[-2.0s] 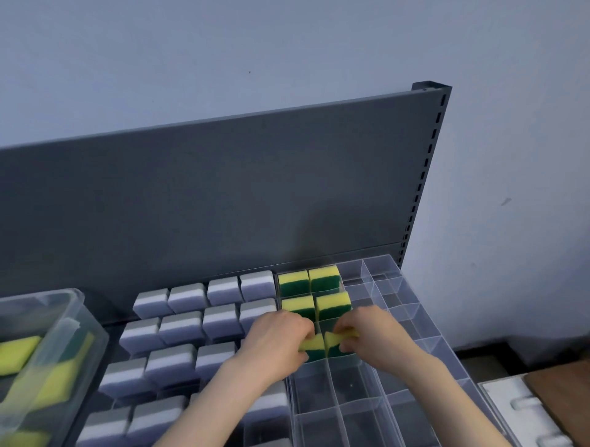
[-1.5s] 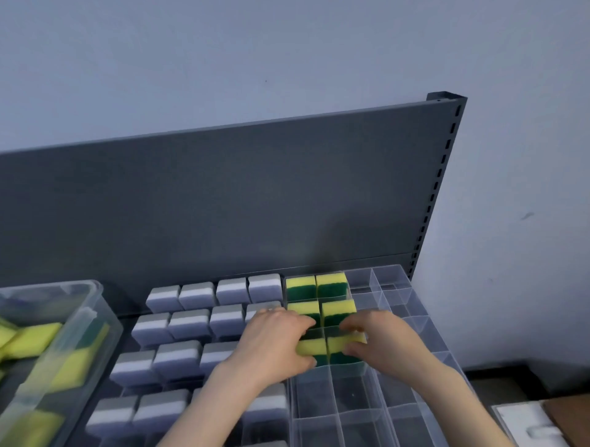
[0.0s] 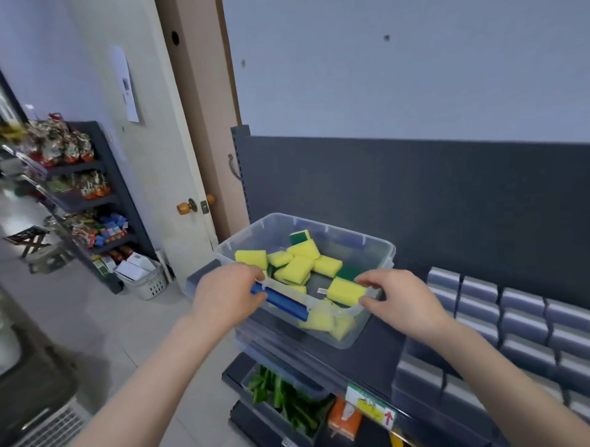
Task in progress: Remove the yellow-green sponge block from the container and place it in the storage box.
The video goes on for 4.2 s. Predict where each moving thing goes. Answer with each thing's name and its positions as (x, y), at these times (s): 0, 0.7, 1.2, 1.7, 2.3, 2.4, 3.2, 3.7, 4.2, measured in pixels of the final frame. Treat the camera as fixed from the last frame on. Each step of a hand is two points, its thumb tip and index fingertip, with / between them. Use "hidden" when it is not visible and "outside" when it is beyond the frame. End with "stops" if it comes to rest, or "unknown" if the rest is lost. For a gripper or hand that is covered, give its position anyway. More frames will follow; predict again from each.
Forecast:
yellow-green sponge: (300, 238) (300, 238) (300, 238) (300, 235) (308, 246) (309, 247) (336, 241) (434, 328) (549, 411)
yellow-green sponge: (297, 269) (297, 269) (297, 269) (297, 265) (308, 248) (311, 248) (349, 264) (484, 415) outside
left hand: (266, 287)/(266, 272) (236, 260)/(239, 251) (256, 237)/(259, 229) (285, 232)/(292, 224) (295, 239)/(299, 236) (294, 239)/(302, 236) (325, 239)/(334, 224) (419, 332)/(437, 307) (538, 420)/(564, 392)
right hand: (361, 296)/(352, 276) (300, 266)/(297, 256) (294, 261)/(293, 250) (300, 273)/(302, 265) (306, 252)/(317, 244) (309, 252)/(324, 242) (353, 276)/(374, 261) (488, 439)/(537, 416) outside

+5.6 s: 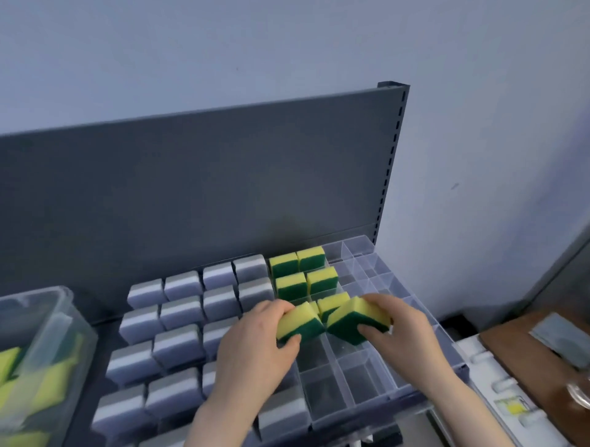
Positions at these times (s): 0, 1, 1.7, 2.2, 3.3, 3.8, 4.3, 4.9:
yellow-green sponge: (300, 324) (320, 349) stops
yellow-green sponge: (357, 320) (345, 341) (353, 337) stops
left hand: (307, 328)/(305, 303) (317, 353)/(314, 341) (321, 333)/(313, 303) (176, 403)/(158, 370) outside outside outside outside
right hand: (361, 327)/(359, 298) (347, 343)/(337, 333) (346, 328)/(330, 304) (250, 357)/(224, 331) outside outside outside outside

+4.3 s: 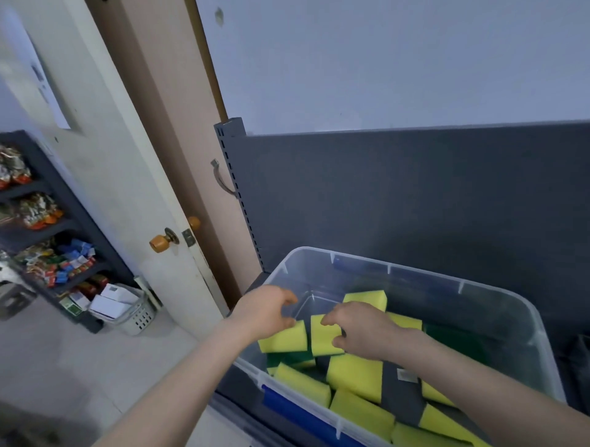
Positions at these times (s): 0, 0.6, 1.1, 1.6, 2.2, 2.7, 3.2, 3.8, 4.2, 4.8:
yellow-green sponge: (284, 338) (291, 307) (309, 346) (322, 320) (396, 342) outside hidden hidden hidden hidden
yellow-green sponge: (324, 335) (328, 325) (372, 319) (391, 338) outside hidden hidden hidden hidden hidden
left hand: (298, 319)/(297, 296) (303, 307)/(309, 297) (320, 338)/(332, 327) (331, 321)/(344, 302) (405, 349)/(411, 317) outside unknown
right hand: (332, 336)/(320, 315) (342, 327)/(333, 317) (380, 320)/(379, 291) (399, 342)/(414, 306) outside unknown

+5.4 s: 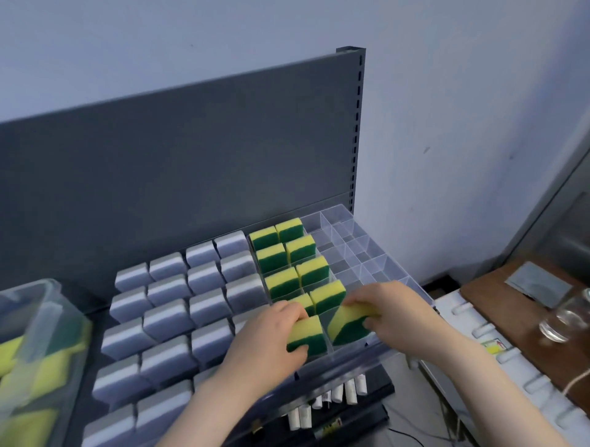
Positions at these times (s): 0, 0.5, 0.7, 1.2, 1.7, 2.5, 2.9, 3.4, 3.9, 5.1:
yellow-green sponge: (306, 335) (317, 344) stops
yellow-green sponge: (351, 323) (342, 335) (341, 335) (348, 331) stops
left hand: (313, 340)/(315, 320) (317, 349)/(315, 331) (318, 347)/(318, 328) (297, 329)/(287, 290) (80, 442)/(67, 411) outside outside outside outside outside
right hand: (369, 314)/(337, 298) (365, 327)/(326, 322) (362, 335)/(329, 328) (323, 300)/(302, 278) (175, 368)/(143, 347) outside outside outside outside outside

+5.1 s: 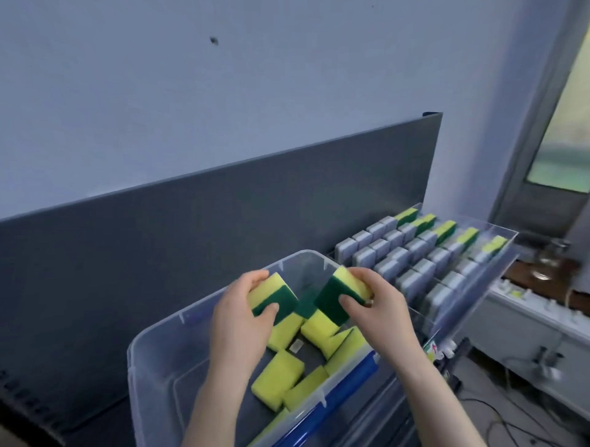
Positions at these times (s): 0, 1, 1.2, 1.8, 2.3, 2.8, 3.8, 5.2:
yellow-green sponge: (273, 297) (481, 267) (525, 259) (527, 234) (492, 180) (454, 181) (428, 193) (420, 209)
yellow-green sponge: (341, 294) (567, 277) outside outside (539, 191) (493, 184) (440, 188) (427, 205)
left hand: (274, 304)/(269, 273) (482, 271)/(486, 245) (524, 263)/(535, 240) (528, 238)/(529, 217) (493, 183)/(496, 167) (455, 183)/(453, 168) (431, 194)/(425, 185) (422, 209)/(415, 203)
right hand: (344, 297)/(342, 273) (566, 282)/(570, 255) outside outside (537, 195)/(543, 178) (491, 188)/(496, 173) (445, 190)/(436, 181) (435, 203)/(425, 204)

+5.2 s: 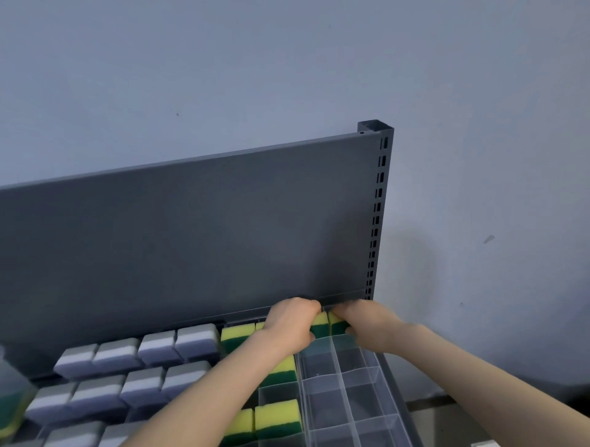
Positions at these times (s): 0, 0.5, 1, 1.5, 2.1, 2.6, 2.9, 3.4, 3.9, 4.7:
left hand: (310, 332)/(316, 308) (261, 335)/(259, 309) outside outside outside outside outside outside outside outside
right hand: (352, 327)/(337, 319) (318, 323)/(305, 291) (228, 405)/(210, 365) outside outside outside outside outside outside outside

